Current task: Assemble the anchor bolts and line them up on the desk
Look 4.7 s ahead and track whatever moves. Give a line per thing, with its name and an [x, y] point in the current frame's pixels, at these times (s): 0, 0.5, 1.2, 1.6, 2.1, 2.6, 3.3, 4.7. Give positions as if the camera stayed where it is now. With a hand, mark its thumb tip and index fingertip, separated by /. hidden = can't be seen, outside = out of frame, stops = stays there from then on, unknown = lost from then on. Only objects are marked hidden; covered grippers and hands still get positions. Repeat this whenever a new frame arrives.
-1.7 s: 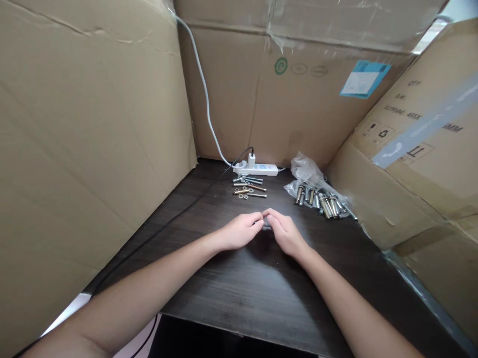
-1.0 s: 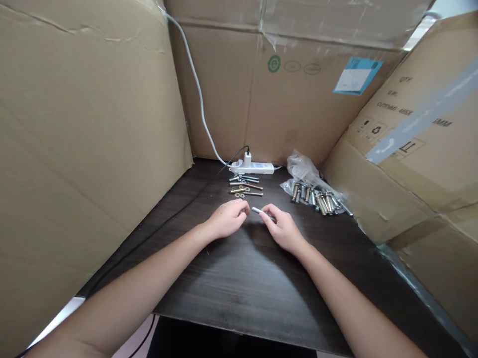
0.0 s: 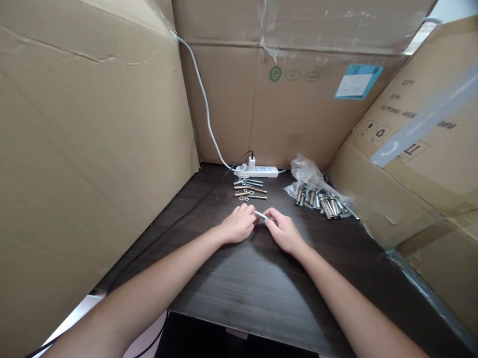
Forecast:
silver anchor bolt: [262, 216] [264, 211] [265, 210] [266, 217] [270, 214] [256, 200] stops
silver anchor sleeve: [259, 214] [261, 209] [262, 207] [256, 212] [237, 203] [240, 200] stops
left hand: [251, 223]/[253, 228] [255, 223]/[256, 222] [255, 220]/[255, 216] [258, 217]/[260, 215] [241, 204]/[241, 202] [237, 202]/[236, 201] [234, 197]/[236, 195] [236, 199]/[242, 201]
right hand: [267, 221]/[263, 222] [268, 216]/[264, 217] [269, 214]/[267, 216] [264, 219]/[260, 218] [269, 217]/[266, 216] [259, 204]/[255, 203] [255, 225]/[247, 220] [243, 216]/[243, 210]

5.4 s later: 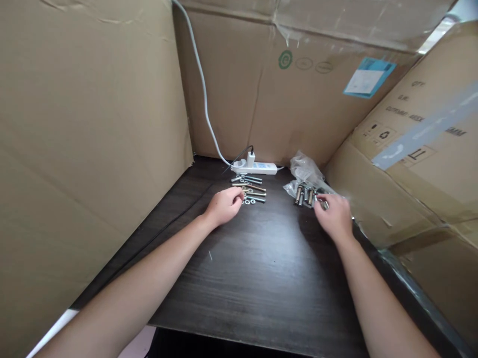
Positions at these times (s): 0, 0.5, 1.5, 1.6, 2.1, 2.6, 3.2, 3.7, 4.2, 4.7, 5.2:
gold anchor bolt: [323, 204] [330, 204] [279, 212] [274, 216] [271, 216] [271, 222] stops
gold anchor sleeve: hidden hidden hidden [274, 216] [272, 217] [272, 223] stops
gold hex nut: hidden hidden [275, 211] [269, 214] [266, 214] [265, 219] [263, 223] [260, 220] stops
gold flat washer: hidden hidden [276, 211] hidden hidden hidden hidden hidden [262, 221] hidden hidden
left hand: [238, 199]/[243, 203] [241, 202]/[245, 207] [263, 219]/[266, 207] [264, 221]/[268, 212] [262, 220]/[266, 215] [263, 219]/[258, 224] [262, 220]/[258, 223] [257, 223]/[261, 223] [255, 210]/[253, 218] [258, 222]/[263, 222] [260, 224]/[261, 221]
right hand: [317, 201]/[316, 197] [322, 206]/[326, 205] [277, 219]/[273, 214] [273, 222]/[269, 217] [270, 222]/[264, 215] [265, 225]/[262, 221] [261, 229]/[260, 227] [262, 228]/[259, 224] stops

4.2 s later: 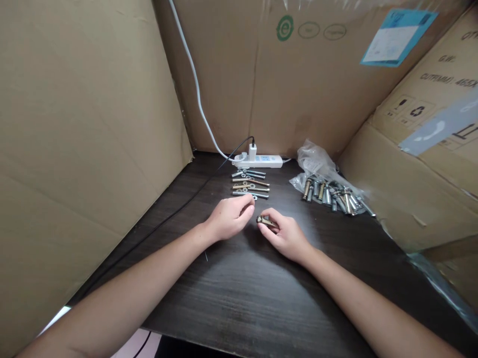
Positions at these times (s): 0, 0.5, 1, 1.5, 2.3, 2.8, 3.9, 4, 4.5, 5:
left hand: [253, 208]/[252, 216] [256, 221]/[263, 221] [259, 223]/[261, 219] [258, 221]/[263, 219] [259, 223]/[264, 220] [260, 219]/[251, 228] [259, 223]/[260, 225] [259, 223]/[260, 226] [260, 222]/[260, 226] [260, 222]/[256, 229]

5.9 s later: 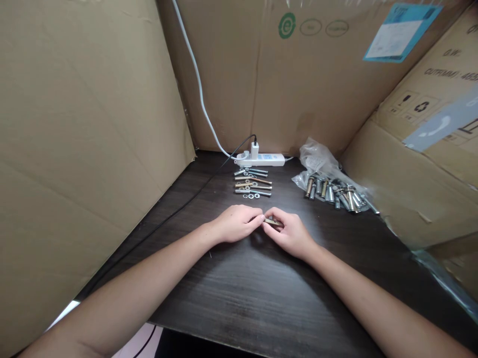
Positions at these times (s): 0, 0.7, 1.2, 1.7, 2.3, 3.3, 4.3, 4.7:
gold anchor bolt: [273, 222] [275, 217] [274, 221] [274, 217] [274, 217] [273, 215] [273, 210] [271, 211]
gold anchor sleeve: [275, 223] [277, 218] [275, 222] [276, 218] [275, 218] [275, 216] [269, 206] [263, 207]
left hand: [264, 219]/[256, 227] [262, 218]/[268, 215] [264, 211]/[259, 220] [264, 216]/[269, 215] [258, 219]/[258, 218] [255, 220]/[254, 220] stops
right hand: [264, 225]/[264, 225] [267, 221]/[267, 217] [265, 225]/[266, 222] [267, 220]/[267, 216] [264, 218]/[268, 219] [274, 217]/[272, 219] [274, 213]/[271, 216] [270, 214]/[264, 211]

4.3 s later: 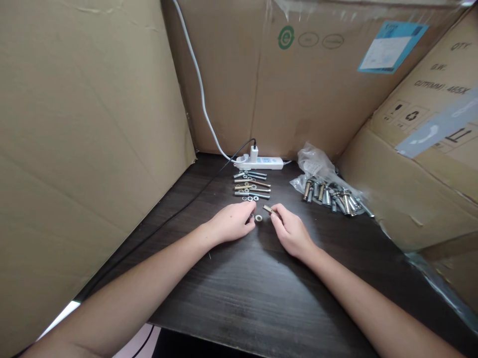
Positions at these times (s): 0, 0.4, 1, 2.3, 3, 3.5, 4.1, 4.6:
gold anchor bolt: [272, 212] [270, 213] [269, 217] [266, 219] [263, 202] [267, 202] stops
gold anchor sleeve: [268, 209] [262, 209] [258, 213] [244, 212] [239, 201] [244, 201] stops
gold flat washer: [258, 218] [258, 218] [258, 218] [258, 218] [258, 218] [254, 218] [253, 211] [253, 205]
left hand: [253, 219]/[253, 218] [254, 220]/[251, 220] [260, 217]/[261, 215] [242, 211]/[242, 210] [241, 201]/[241, 200] [241, 198]/[244, 198] [235, 199]/[236, 209] [242, 207]/[248, 211]
right hand: [273, 215]/[270, 218] [268, 216]/[263, 214] [265, 219]/[267, 225] [274, 222]/[266, 220] [268, 206]/[263, 203] [261, 228]/[252, 227] [251, 229]/[244, 217] [259, 223]/[251, 212]

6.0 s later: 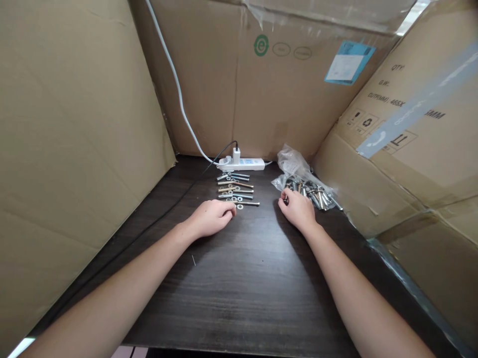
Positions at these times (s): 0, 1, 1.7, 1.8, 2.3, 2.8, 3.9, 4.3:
gold anchor bolt: [286, 198] [249, 216] [248, 215] [249, 214] [252, 222] stops
gold hex nut: hidden hidden [243, 212] [243, 210] [250, 222] hidden [240, 227] hidden
left hand: [229, 213]/[235, 219] [240, 219]/[242, 223] [242, 218]/[247, 212] [244, 217]/[247, 210] [252, 228]/[246, 230] [253, 225]/[244, 232] [243, 218]/[243, 224] [247, 211]/[242, 222]
right hand: [282, 200]/[282, 201] [254, 220]/[260, 223] [252, 215]/[263, 229] [255, 213]/[266, 228] [252, 215]/[257, 232] [251, 219]/[256, 233] [251, 218]/[257, 227] [249, 224]/[247, 226]

